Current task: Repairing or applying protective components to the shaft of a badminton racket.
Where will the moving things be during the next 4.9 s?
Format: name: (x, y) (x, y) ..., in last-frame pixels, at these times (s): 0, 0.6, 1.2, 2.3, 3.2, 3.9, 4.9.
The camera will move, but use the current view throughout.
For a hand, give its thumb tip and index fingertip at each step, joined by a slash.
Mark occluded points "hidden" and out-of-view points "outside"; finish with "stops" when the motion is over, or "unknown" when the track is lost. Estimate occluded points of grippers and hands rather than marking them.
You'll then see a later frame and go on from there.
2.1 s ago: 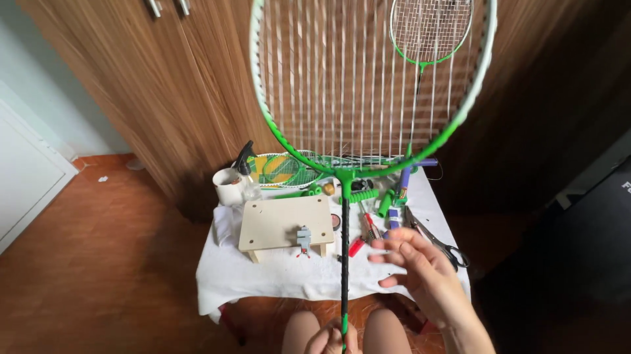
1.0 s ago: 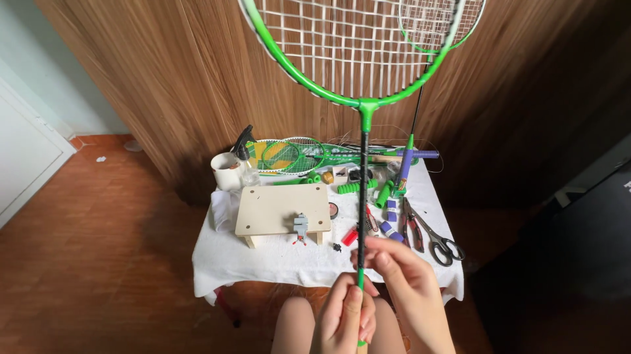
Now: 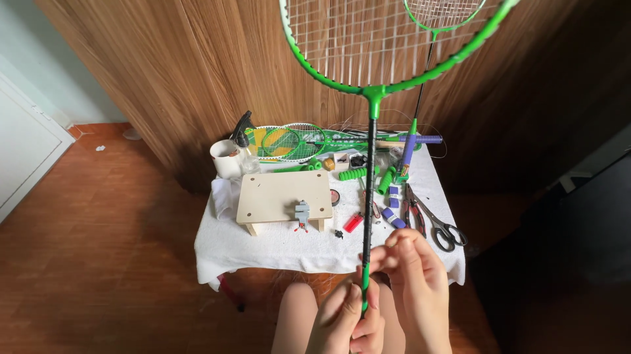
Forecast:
green and white badminton racket with bare wooden handle: (375, 96) (349, 95) (284, 88) (290, 87) (294, 96) (330, 91) (379, 112)
left hand: (354, 286)/(373, 304) (351, 274)/(367, 277) (331, 259)/(319, 232) (325, 254)/(321, 245) (336, 244)/(326, 239) (339, 238)/(347, 226) (335, 239)/(333, 232)
right hand: (406, 242)/(389, 243) (377, 255)/(377, 233) (337, 316)/(346, 277) (349, 340)/(341, 295) (356, 329)/(348, 291) (385, 315)/(358, 282) (407, 303)/(391, 273)

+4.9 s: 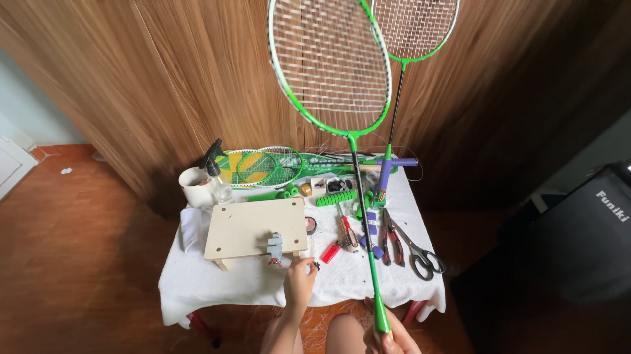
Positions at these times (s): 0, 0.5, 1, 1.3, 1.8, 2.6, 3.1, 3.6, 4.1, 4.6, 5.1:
green and white badminton racket with bare wooden handle: (352, 139) (347, 139) (324, 134) (306, 139) (300, 140) (319, 134) (310, 132) (331, 120) (320, 130) (313, 137) (325, 136)
left hand: (314, 266)/(311, 259) (323, 259)/(323, 249) (343, 301)/(337, 277) (336, 311)/(333, 290) (329, 299)/(321, 284) (340, 302)/(328, 290) (342, 301)/(322, 301) (332, 294)/(328, 274) (336, 303)/(337, 287) (340, 305)/(339, 291) (338, 305)/(343, 300)
right hand: (385, 339)/(370, 304) (371, 334)/(371, 302) outside/(360, 321) outside/(361, 321) (343, 351)/(362, 316) outside/(363, 321) outside/(357, 323) outside/(351, 324) outside/(350, 325) outside/(356, 323) outside/(358, 324)

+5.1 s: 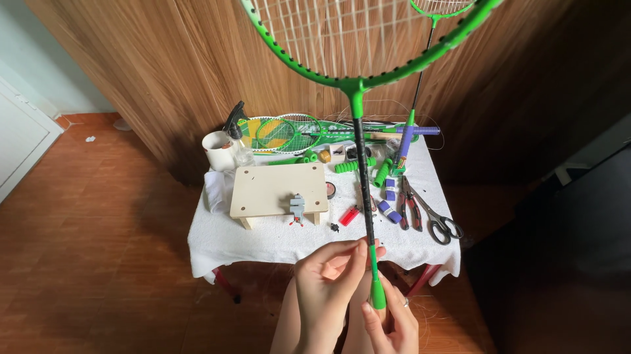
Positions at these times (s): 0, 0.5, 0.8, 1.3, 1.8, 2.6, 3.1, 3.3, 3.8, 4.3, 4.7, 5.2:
green and white badminton racket with bare wooden handle: (354, 90) (325, 108) (332, 103) (315, 107) (341, 93) (319, 101) (325, 94) (325, 95) (300, 107) (309, 101) (331, 90) (325, 96)
left hand: (363, 249)/(368, 246) (364, 251)/(363, 246) (359, 250)/(360, 245) (363, 253)/(355, 248) (366, 255)/(362, 245) (363, 249)/(355, 248) (356, 249)/(356, 242) (356, 248)/(357, 237) (358, 248)/(345, 245) (354, 248)/(343, 242) (344, 244)/(354, 236) (344, 237)/(349, 235)
right hand: (364, 305)/(378, 273) (369, 297)/(385, 271) (364, 303)/(379, 273) (367, 298)/(382, 271) (365, 301)/(379, 272) (369, 299)/(383, 268) (366, 311)/(370, 276) (367, 307)/(373, 271) (365, 303)/(374, 270) (370, 317)/(366, 278) (381, 323)/(365, 283) (382, 313)/(365, 281)

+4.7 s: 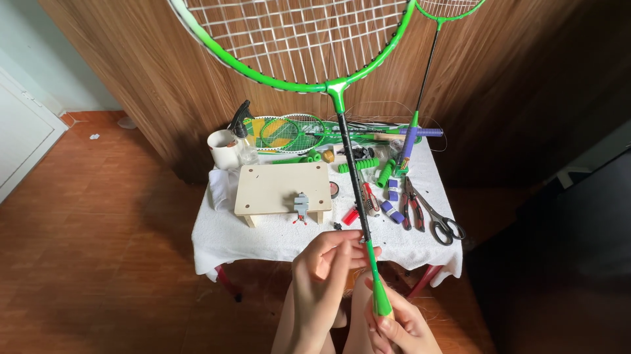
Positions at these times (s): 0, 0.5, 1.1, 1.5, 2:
green and white badminton racket with bare wooden handle: (336, 90) (330, 96) (342, 98) (339, 106) (341, 100)
left hand: (348, 243)/(357, 235) (348, 236)/(353, 234) (360, 246)/(362, 238) (357, 245)/(359, 245) (366, 246)/(368, 238)
right hand: (383, 322)/(367, 283) (384, 312)/(367, 281) (394, 311)/(367, 281) stops

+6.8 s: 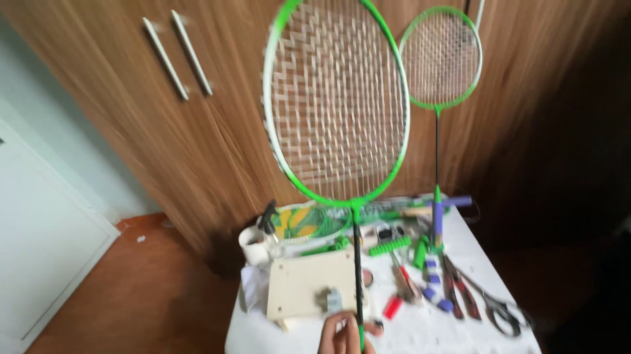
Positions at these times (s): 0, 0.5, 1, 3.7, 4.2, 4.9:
green and white badminton racket with bare wooden handle: (356, 206) (354, 204) (361, 190) hidden hidden (374, 208)
left hand: (352, 323)/(352, 317) (345, 317)/(352, 313) (364, 294)/(369, 293) (368, 334)/(366, 332) (366, 350)/(361, 339) (382, 320)/(385, 311)

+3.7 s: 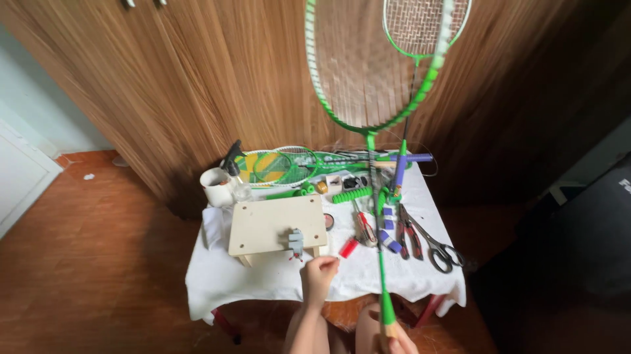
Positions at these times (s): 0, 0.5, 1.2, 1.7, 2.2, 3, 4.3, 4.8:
green and white badminton racket with bare wooden handle: hidden hidden (352, 144) (323, 153) (301, 165) (303, 157) (314, 157) (326, 150)
left hand: (338, 260)/(336, 258) (335, 272)/(331, 263) (353, 247)/(356, 240) (354, 264)/(362, 262) (352, 266)/(356, 268) (350, 269)/(354, 267) (347, 270)/(351, 267) (349, 269)/(357, 271)

